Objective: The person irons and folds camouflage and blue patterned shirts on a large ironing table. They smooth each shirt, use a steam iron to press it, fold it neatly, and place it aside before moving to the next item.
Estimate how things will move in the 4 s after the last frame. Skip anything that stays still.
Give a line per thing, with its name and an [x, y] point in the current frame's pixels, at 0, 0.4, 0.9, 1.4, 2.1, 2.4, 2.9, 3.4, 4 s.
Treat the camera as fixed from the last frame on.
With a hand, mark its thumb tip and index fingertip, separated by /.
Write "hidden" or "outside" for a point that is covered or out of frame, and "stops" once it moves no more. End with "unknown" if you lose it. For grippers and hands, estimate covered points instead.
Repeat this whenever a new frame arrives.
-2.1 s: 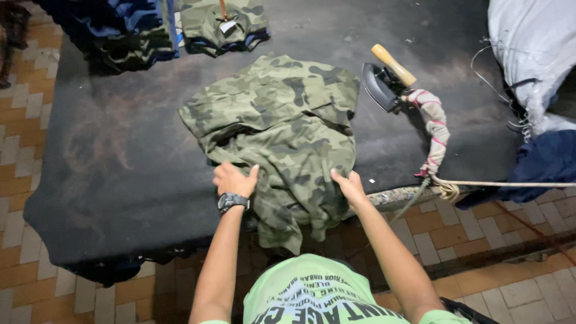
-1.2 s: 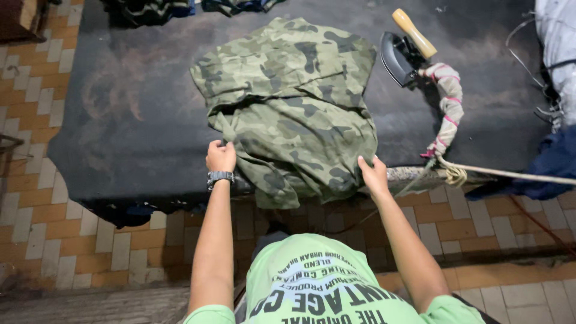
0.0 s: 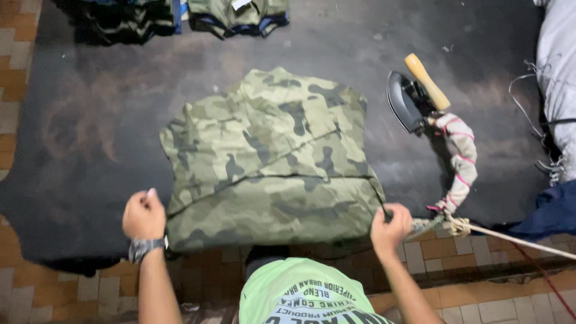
green camouflage zip-neck shirt: [270, 167] [271, 157] [274, 150] [270, 153] [266, 153] [258, 157] [265, 162] [267, 169] [257, 162]
left hand: [152, 191]/[147, 196] [246, 86]/[237, 89] [248, 79]/[241, 80] [240, 83]/[233, 85] [197, 124]/[199, 126] [194, 144]/[173, 142] [183, 146]/[169, 144] [193, 151]/[179, 146] [207, 150]/[206, 143]
right hand: [378, 208]/[385, 207] [310, 76]/[317, 71] [324, 62]/[331, 65] [291, 75]/[291, 73] [344, 117]/[348, 113] [351, 115]/[351, 110] [356, 106]/[353, 104] [359, 193]/[351, 177] [322, 135]/[327, 122]

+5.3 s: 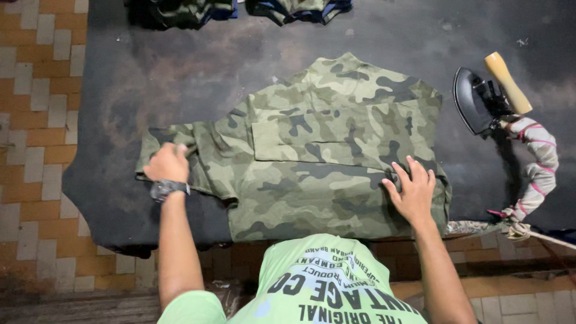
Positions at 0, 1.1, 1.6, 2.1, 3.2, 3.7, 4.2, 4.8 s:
green camouflage zip-neck shirt: [333, 153] [335, 159] [330, 164] [341, 157] [333, 145] [308, 157] [310, 162] [324, 144]
left hand: [181, 143]/[171, 148] [235, 121]/[232, 118] [244, 125]/[241, 117] [255, 217]/[270, 196] [437, 121]/[429, 121] [348, 134]/[338, 126] [338, 116]/[333, 95] [373, 155]/[366, 132]
right hand: [384, 182]/[394, 164] [414, 140]/[426, 134] [421, 169]/[428, 164] [461, 217]/[472, 218] [404, 261]/[409, 267] [363, 285]/[362, 271] [393, 250]/[393, 246] [383, 234]/[392, 234]

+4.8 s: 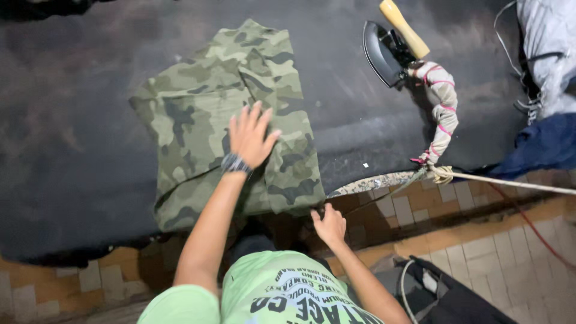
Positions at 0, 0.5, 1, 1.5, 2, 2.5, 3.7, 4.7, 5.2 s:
green camouflage zip-neck shirt: [234, 126] [230, 126] [239, 131] [256, 125] [271, 132] [264, 129] [266, 111] [239, 113] [246, 128]
left hand: [278, 131]/[268, 107] [180, 212]/[156, 214] [181, 205]/[177, 212] [218, 113]/[209, 120] [232, 88]/[215, 76] [217, 71]/[208, 65] [213, 189]/[212, 190] [214, 199]/[214, 198] [236, 228]/[236, 221]
right hand: [314, 212]/[325, 210] [256, 246]/[257, 234] [196, 234]/[207, 234] [270, 232]/[266, 227] [304, 225]/[310, 222] [304, 198]/[309, 199] [320, 171]/[325, 167] [292, 182]/[295, 183] [291, 223]/[292, 214]

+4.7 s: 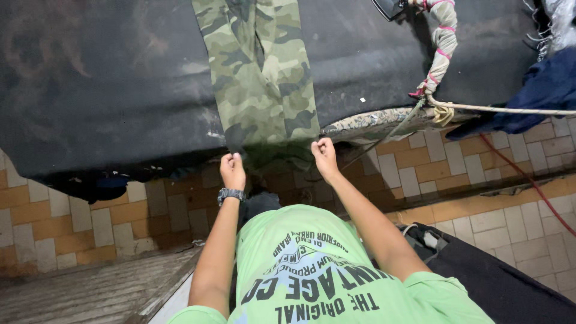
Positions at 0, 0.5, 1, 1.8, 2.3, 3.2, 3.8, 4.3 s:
green camouflage zip-neck shirt: [265, 67] [271, 86] [264, 96] [268, 84] [274, 84] [284, 42] [282, 66] [269, 52]
left hand: [238, 153]/[237, 152] [256, 183]/[256, 177] [256, 212]/[257, 193] [241, 152]/[242, 156] [250, 170]/[248, 171] [225, 17]/[233, 17] [235, 43]/[238, 38] [236, 88]/[236, 89]
right hand: [313, 142]/[316, 143] [309, 183]/[310, 175] [305, 205]/[302, 188] [317, 147]/[320, 145] [322, 160]/[326, 157] outside/[330, 6] [321, 18]/[315, 23] [313, 65]/[315, 63]

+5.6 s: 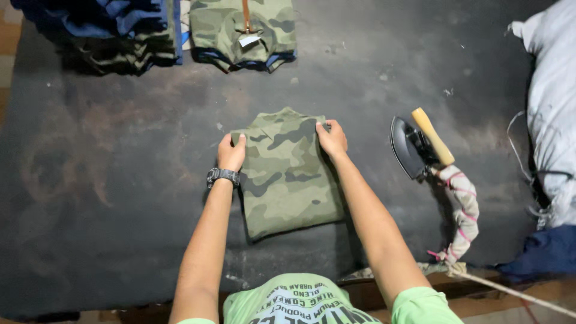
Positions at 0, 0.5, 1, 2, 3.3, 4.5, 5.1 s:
green camouflage zip-neck shirt: [288, 176] [289, 170] [290, 164] [287, 186] [289, 164] [293, 177] [298, 181]
steam iron with wooden handle: [418, 144] [418, 144] [403, 154] [264, 141] [333, 174] [384, 211] [404, 179]
left hand: [240, 132]/[236, 135] [240, 130]/[231, 128] [243, 123]/[240, 138] [221, 144]/[219, 149] [258, 223]/[251, 215] [259, 243]/[261, 248] [248, 140]/[246, 153]
right hand: [317, 122]/[326, 120] [330, 113]/[338, 109] [408, 150]/[423, 147] [270, 146]/[266, 124] [336, 181]/[343, 161] [384, 214]/[392, 194] [326, 132]/[331, 137]

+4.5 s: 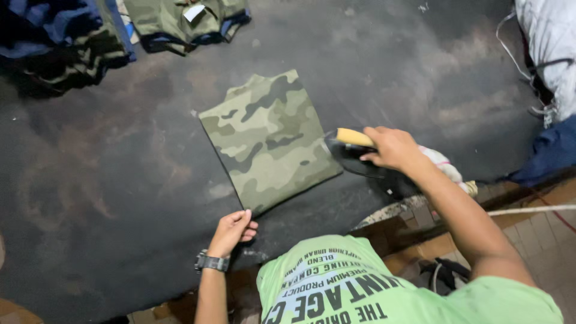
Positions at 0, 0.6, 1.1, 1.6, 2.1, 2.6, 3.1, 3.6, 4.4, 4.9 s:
green camouflage zip-neck shirt: [268, 142] [275, 145] [258, 132] [253, 151] [251, 152] [257, 161] [261, 153] [261, 151] [255, 148] [253, 150]
steam iron with wooden handle: [362, 155] [381, 116] stops
left hand: [247, 213]/[252, 216] [214, 116]/[218, 129] [193, 199]/[196, 180] [229, 208]/[223, 208] [224, 215]/[218, 211] [221, 171]/[212, 180] [217, 157]/[218, 159] [196, 126]/[202, 133] [179, 120]/[183, 126] [184, 124]/[175, 125]
right hand: [360, 158]/[365, 136] [289, 87]/[299, 91] [345, 128]/[342, 113] [316, 158]/[322, 155] [315, 157]/[319, 151] [290, 133]/[302, 132] [291, 119]/[296, 118] [279, 82]/[281, 92] [275, 67]/[282, 74] [277, 79]/[286, 68]

